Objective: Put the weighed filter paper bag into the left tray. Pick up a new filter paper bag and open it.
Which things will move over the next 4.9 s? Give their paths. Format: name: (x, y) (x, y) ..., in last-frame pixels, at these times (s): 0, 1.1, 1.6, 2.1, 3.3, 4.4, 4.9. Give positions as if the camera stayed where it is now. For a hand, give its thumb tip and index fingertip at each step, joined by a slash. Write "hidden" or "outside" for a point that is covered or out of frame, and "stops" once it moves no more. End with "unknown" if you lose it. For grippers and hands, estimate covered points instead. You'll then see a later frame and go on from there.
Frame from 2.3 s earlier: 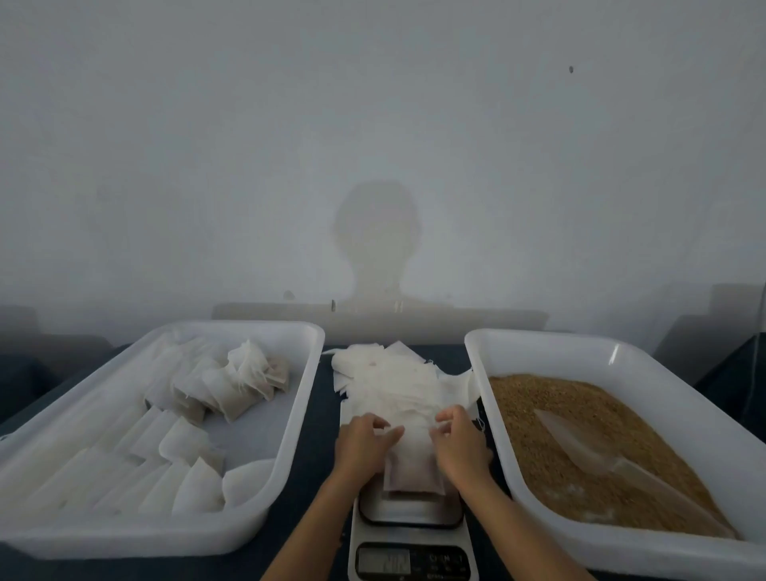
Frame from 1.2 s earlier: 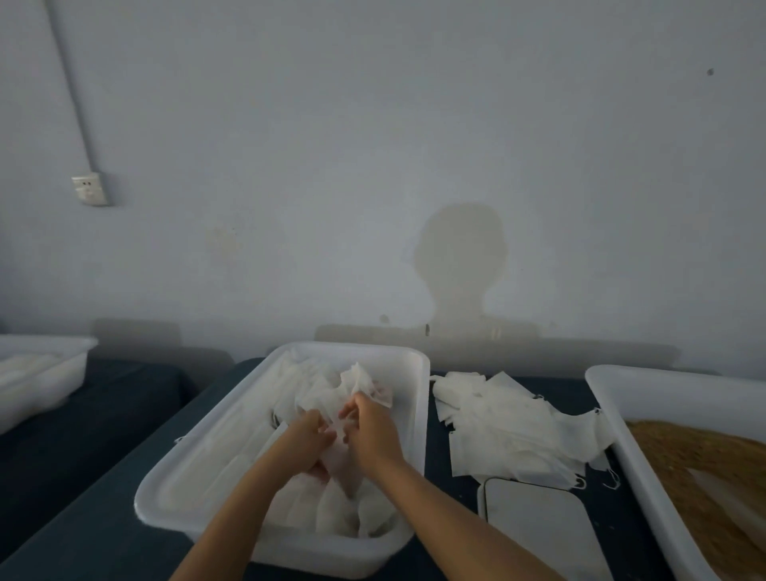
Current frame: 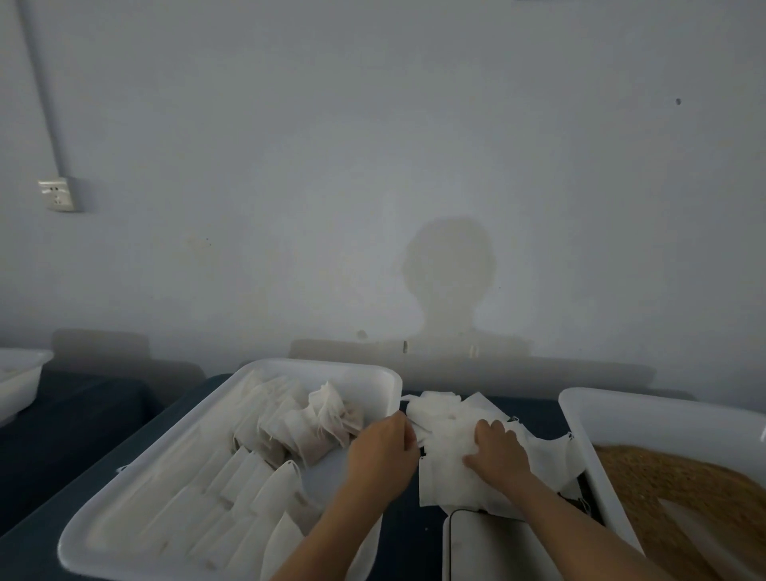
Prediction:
white filter paper bag: hidden (661, 477) (707, 503) (760, 533) outside (736, 548) (679, 496)
clear plastic scoop: (720, 551) hidden hidden hidden hidden outside outside
left hand: (409, 426)/(407, 429) (653, 479)/(616, 456) unknown
right hand: (464, 448)/(476, 436) (685, 467)/(738, 489) unknown

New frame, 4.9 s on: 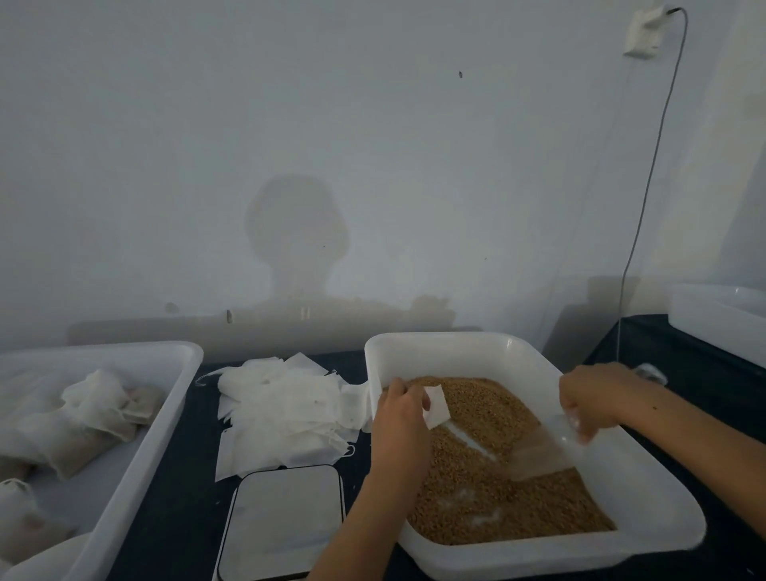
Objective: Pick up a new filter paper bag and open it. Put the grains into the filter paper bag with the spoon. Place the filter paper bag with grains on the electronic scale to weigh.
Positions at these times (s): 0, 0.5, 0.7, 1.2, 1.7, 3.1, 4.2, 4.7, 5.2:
white filter paper bag: (433, 409) (446, 426) (449, 423) (449, 439) (449, 450) (439, 461) (438, 473) (443, 447) (419, 412)
clear plastic scoop: (554, 444) (572, 465) (540, 491) (506, 496) (517, 436) (513, 432) (500, 423) (513, 419) (482, 441)
left hand: (414, 406)/(425, 395) (417, 413)/(431, 403) (417, 412)/(432, 402) (425, 414)/(420, 390) (440, 417)/(439, 426) (427, 414)/(434, 422) (435, 421)/(435, 429) (434, 402)/(432, 412) (400, 357)/(399, 370)
right hand: (576, 440)/(586, 426) (596, 459)/(577, 439) (554, 487)/(541, 474) (523, 500)/(513, 494) (550, 449)/(560, 450) (546, 439)/(558, 436) (530, 419)/(536, 410) (540, 431)/(553, 439) (493, 437)/(502, 423)

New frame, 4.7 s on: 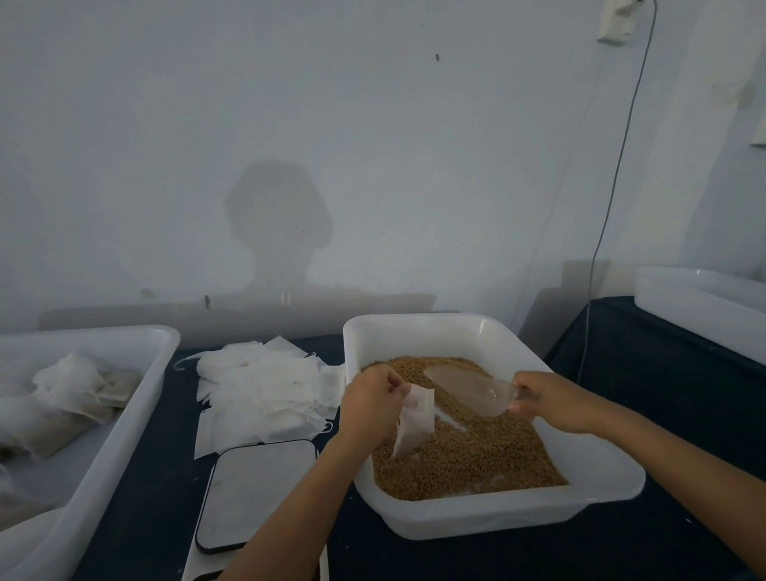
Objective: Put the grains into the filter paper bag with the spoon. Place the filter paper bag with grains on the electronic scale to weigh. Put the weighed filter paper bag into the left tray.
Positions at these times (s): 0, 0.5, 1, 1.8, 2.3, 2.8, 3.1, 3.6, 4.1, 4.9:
white filter paper bag: (414, 419) (390, 385) (274, 434) (261, 460) (262, 464) (262, 464) (262, 464) (261, 470) (112, 409) outside
clear plastic scoop: (481, 392) (454, 414) (461, 419) stops
left hand: (406, 378)/(405, 387) (372, 334)/(371, 347) (263, 380)/(255, 395) (259, 440)/(243, 417) (198, 431)/(194, 422) (208, 445)/(206, 436) (226, 446)/(221, 437) (267, 435)/(250, 419) (114, 379)/(81, 399) outside
right hand: (505, 402)/(517, 408) (463, 409)/(473, 397) (283, 411)/(290, 416) (281, 436)/(284, 437) (320, 439)/(312, 419) (317, 442)/(306, 424) (310, 445)/(295, 432) (290, 440)/(264, 438) (155, 372)/(114, 362) (1, 517)/(7, 500)

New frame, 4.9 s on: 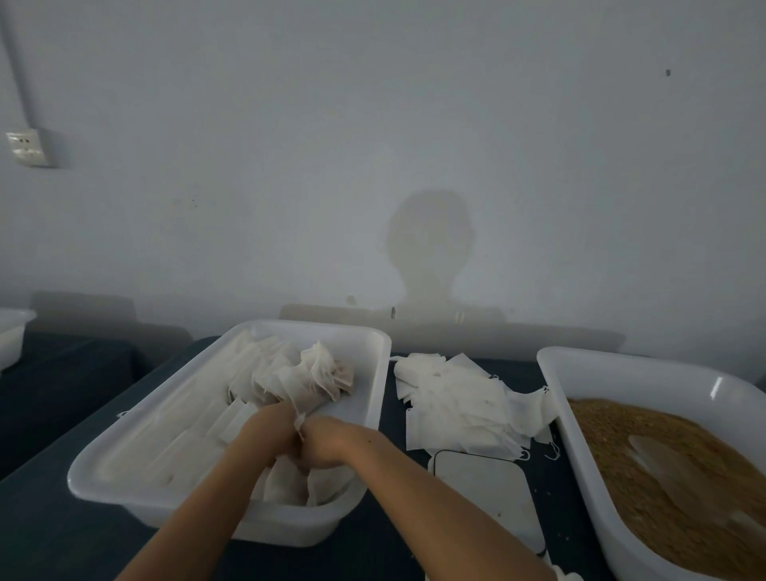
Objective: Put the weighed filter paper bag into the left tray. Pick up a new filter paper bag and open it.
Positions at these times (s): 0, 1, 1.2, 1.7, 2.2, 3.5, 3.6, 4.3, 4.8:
white filter paper bag: hidden hidden hidden hidden (500, 362) (709, 490) (705, 488) (691, 467) (676, 449)
clear plastic scoop: (692, 488) (692, 488) (692, 488) (692, 488) (692, 488) (692, 488) (692, 488) (692, 488) (720, 510)
left hand: (290, 435)/(284, 436) (390, 375)/(389, 374) (394, 375)/(394, 374) (395, 377)/(394, 377) (405, 368)/(404, 365) (703, 464)/(705, 484) (698, 463)/(699, 481) (679, 456)/(681, 466) (666, 445)/(681, 459)
right hand: (304, 454)/(301, 443) (471, 399)/(473, 400) (474, 391)/(476, 399) (483, 396)/(478, 405) (509, 342)/(519, 364) (695, 445)/(677, 458) (694, 449)/(687, 464) (690, 462)/(683, 456) (712, 496)/(730, 484)

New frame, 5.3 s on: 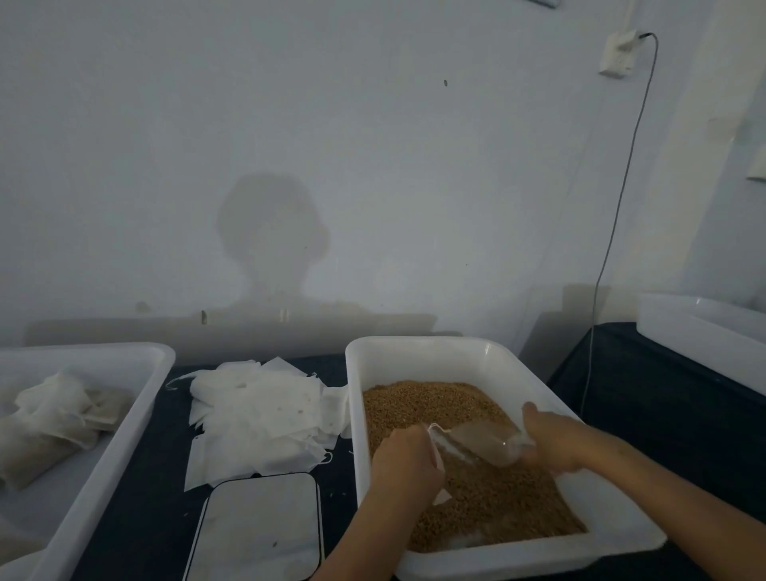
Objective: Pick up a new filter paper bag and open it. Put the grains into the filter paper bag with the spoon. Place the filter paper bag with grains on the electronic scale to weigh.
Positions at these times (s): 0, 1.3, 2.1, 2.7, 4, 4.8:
white filter paper bag: (438, 467) (434, 459) (437, 460) (437, 468) (439, 464) (384, 437)
clear plastic scoop: (497, 443) (499, 440) (506, 455) (504, 447) (485, 443) (480, 450)
left hand: (427, 450)/(432, 455) (426, 433)/(414, 435) (431, 435)/(435, 442) (434, 429)/(436, 435) (412, 412)/(415, 428) (354, 367)/(363, 390)
right hand: (525, 449)/(526, 402) (550, 448)/(553, 450) (549, 437)/(556, 439) (544, 424)/(551, 427) (506, 454)/(496, 446) (382, 395)/(397, 419)

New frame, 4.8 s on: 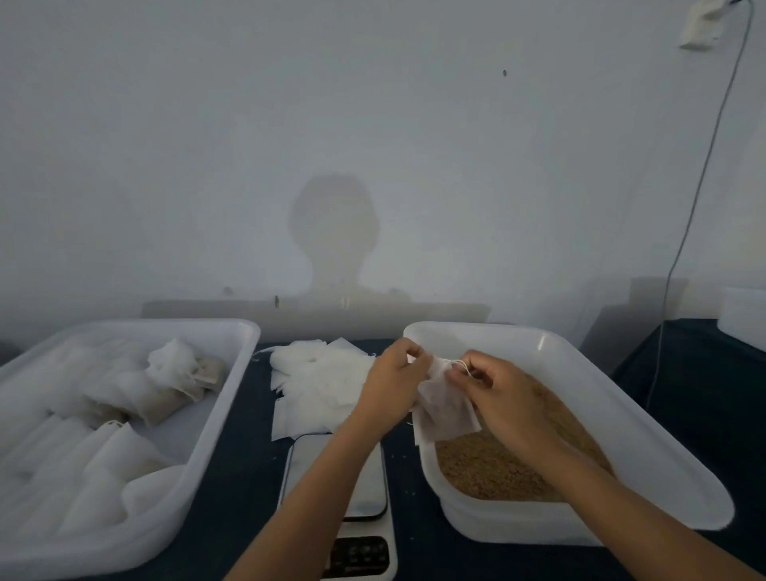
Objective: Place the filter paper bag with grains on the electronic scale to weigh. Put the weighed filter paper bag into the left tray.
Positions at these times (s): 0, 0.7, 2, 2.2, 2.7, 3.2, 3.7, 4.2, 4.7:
white filter paper bag: (443, 403) (333, 450) (333, 456) (333, 456) (335, 453) (296, 424) (139, 414) (141, 453) (148, 458)
left hand: (417, 341)/(424, 361) (326, 427)/(303, 448) (274, 437)/(278, 430) (300, 427)/(301, 416) (338, 430)/(325, 421) (295, 384)/(283, 382) (127, 379)/(116, 379) (141, 433)/(132, 425) (145, 391)/(143, 393)
right hand: (442, 366)/(454, 388) (358, 420)/(360, 437) (386, 447)/(375, 433) (370, 438)/(362, 422) (352, 431)/(349, 417) (348, 449)/(331, 435) (307, 468)/(285, 470) (314, 418)/(296, 403) (345, 389)/(349, 381)

